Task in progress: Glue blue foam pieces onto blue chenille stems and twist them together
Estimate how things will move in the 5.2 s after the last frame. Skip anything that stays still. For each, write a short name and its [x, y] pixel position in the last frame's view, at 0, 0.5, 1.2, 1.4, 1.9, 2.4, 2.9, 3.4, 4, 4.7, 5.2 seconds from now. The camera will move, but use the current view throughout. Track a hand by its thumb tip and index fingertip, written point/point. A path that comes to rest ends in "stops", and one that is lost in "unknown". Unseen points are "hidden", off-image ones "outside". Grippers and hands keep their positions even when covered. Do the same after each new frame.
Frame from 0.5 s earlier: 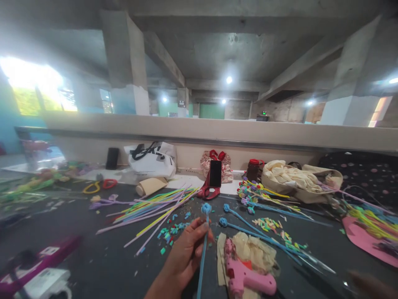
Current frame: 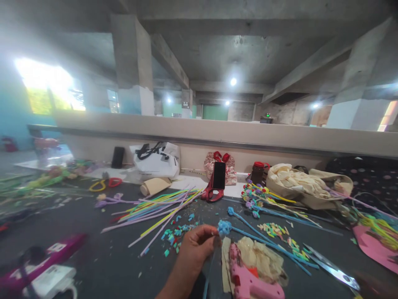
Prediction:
blue chenille stem with foam flower: [213, 256] [213, 253] [210, 244] [210, 243] [206, 239] [220, 244] [222, 250] [216, 251] [212, 250] [219, 249] [217, 254]
blue chenille stem with foam flower: [254, 228] [254, 228] [242, 218] [241, 218] [239, 204] [229, 238] [226, 248] [220, 260] [214, 260] [224, 255] [224, 257]
left hand: [222, 238]/[217, 239] [218, 241]/[219, 239] [214, 230]/[213, 231] [213, 231]/[213, 230] [207, 225]/[207, 228] [223, 240]/[220, 243] [224, 239]/[223, 245] [215, 235]/[212, 234] [215, 237]/[214, 243] [223, 241]/[222, 238] [222, 242]/[228, 239]

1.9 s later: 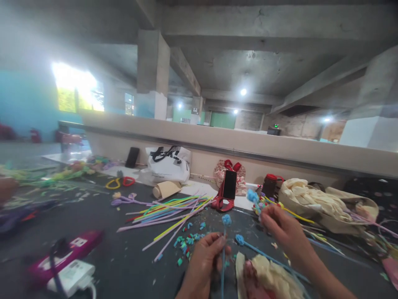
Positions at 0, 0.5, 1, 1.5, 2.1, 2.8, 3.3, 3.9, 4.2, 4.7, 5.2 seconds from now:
blue chenille stem with foam flower: [224, 252] [240, 259] [244, 266] [237, 267] [234, 265] [239, 265] [239, 270] [236, 261] [236, 269] [240, 276] [250, 292]
blue chenille stem with foam flower: [269, 219] [261, 254] [257, 264] [254, 275] [246, 273] [252, 270] [252, 273] [252, 276] [254, 278] [255, 284] [256, 286]
left hand: [225, 237]/[224, 239] [244, 256]/[240, 258] [247, 254]/[245, 261] [237, 248]/[231, 247] [238, 251]/[234, 257] [245, 256]/[241, 253] [246, 257]/[248, 255] [243, 258]/[236, 255] [249, 260]/[245, 267] [250, 275]/[244, 283] [248, 289]/[244, 296]
right hand: [263, 217]/[263, 224] [258, 257]/[254, 262] [252, 262]/[249, 266] [245, 266]/[242, 269] [242, 266]/[240, 270] [247, 265]/[241, 269] [246, 265]/[246, 274] [244, 268]/[245, 277] [244, 272]/[244, 281] [258, 278]/[252, 279] [267, 284]/[259, 291]

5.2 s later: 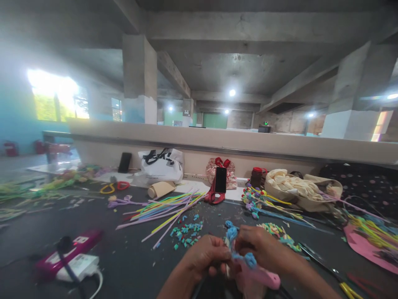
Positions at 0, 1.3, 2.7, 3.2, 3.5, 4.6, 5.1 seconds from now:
blue chenille stem with foam flower: [231, 257] [207, 238] [227, 233] [222, 241] [222, 241] [215, 240] [215, 240]
blue chenille stem with foam flower: [229, 243] [210, 232] [228, 235] [226, 241] [227, 242] [221, 237] [222, 237]
left hand: [230, 255]/[227, 261] [210, 221]/[208, 225] [231, 230]/[226, 236] [227, 228]/[226, 233] [227, 231]/[225, 229] [220, 225]/[218, 226] [222, 228]/[219, 226]
right hand: [245, 249]/[239, 255] [216, 245]/[214, 252] [229, 228]/[230, 233] [228, 227]/[228, 232] [229, 226]/[228, 229] [224, 230]/[225, 235] [224, 229]/[227, 237]

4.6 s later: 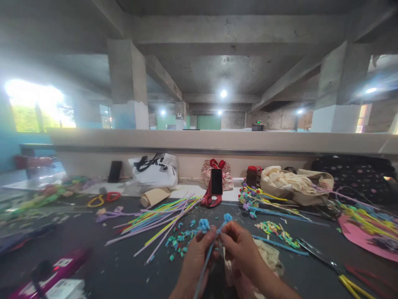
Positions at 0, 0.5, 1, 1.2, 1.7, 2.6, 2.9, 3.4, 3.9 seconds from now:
blue chenille stem with foam flower: [212, 246] [212, 246] [213, 244] [214, 244] [214, 247] [220, 247] [220, 247] [223, 248] [223, 248]
left hand: [216, 230]/[215, 231] [218, 232]/[216, 231] [216, 230]/[214, 234] [217, 230]/[216, 235] [219, 233]/[216, 240] [219, 235]/[216, 242] [220, 234]/[218, 238] [219, 234]/[216, 237] [221, 234]/[217, 235]

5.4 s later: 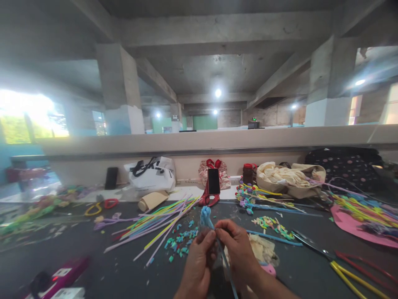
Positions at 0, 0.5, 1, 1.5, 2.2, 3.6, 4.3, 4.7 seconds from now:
blue chenille stem with foam flower: [219, 243] [220, 238] [218, 239] [213, 242] [211, 247] [213, 244] [216, 238] [212, 246]
blue chenille stem with foam flower: [208, 233] [212, 228] [212, 228] [211, 230] [213, 234] [215, 237] [217, 234] [216, 237]

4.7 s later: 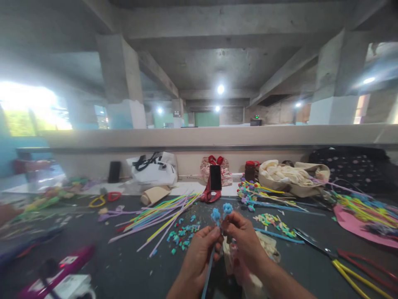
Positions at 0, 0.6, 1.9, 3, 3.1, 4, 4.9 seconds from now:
blue chenille stem with foam flower: [220, 233] [210, 230] [211, 230] [220, 232] [220, 232] [221, 233] [212, 231]
left hand: [222, 229]/[220, 235] [214, 224]/[212, 233] [213, 224]/[210, 225] [223, 230]/[222, 233] [223, 230]/[222, 233] [224, 231]/[225, 233] [215, 225]/[213, 232]
right hand: [224, 226]/[225, 229] [218, 236]/[217, 244] [219, 235]/[216, 244] [222, 224]/[226, 233] [222, 224]/[226, 232] [223, 224]/[226, 234] [216, 234]/[216, 242]

